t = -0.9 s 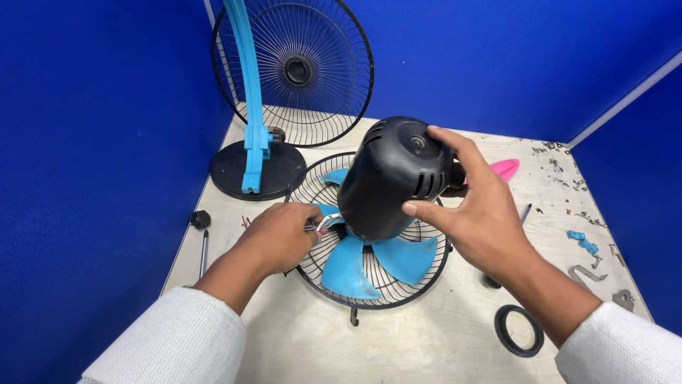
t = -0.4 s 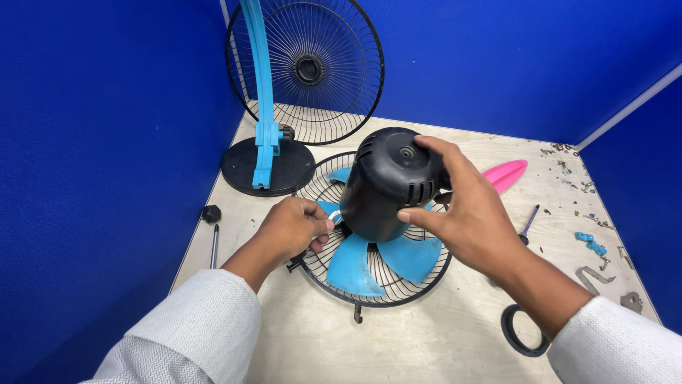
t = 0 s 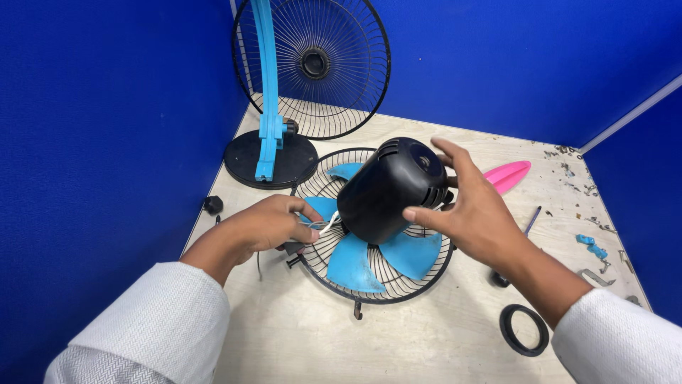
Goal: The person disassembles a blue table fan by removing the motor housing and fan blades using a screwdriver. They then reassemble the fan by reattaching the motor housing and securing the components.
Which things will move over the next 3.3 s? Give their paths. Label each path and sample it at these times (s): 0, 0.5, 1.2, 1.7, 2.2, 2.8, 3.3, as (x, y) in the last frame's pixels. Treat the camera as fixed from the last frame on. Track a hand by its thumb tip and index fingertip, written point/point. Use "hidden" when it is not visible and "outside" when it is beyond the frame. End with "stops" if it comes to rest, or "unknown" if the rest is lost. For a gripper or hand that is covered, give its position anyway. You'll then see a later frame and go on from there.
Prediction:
black motor housing: (391, 190) (376, 190) (374, 195) (392, 182) (432, 120) (462, 109) (468, 119)
small black capacitor: (293, 246) (315, 259) (298, 204) (290, 191) (298, 184) (375, 180) (332, 157)
white motor cable: (326, 227) (332, 236) (331, 252) stops
left hand: (315, 241)/(318, 230) (329, 237)/(329, 241) (299, 208)/(295, 189) (292, 200)/(293, 179) (313, 184)/(305, 173) (363, 179)/(359, 161) (322, 162)/(312, 150)
right hand: (403, 214)/(434, 140) (378, 226)/(404, 139) (380, 232)/(394, 139) (396, 215)/(425, 130) (437, 155)/(483, 63) (461, 138)/(528, 43) (465, 143)/(535, 63)

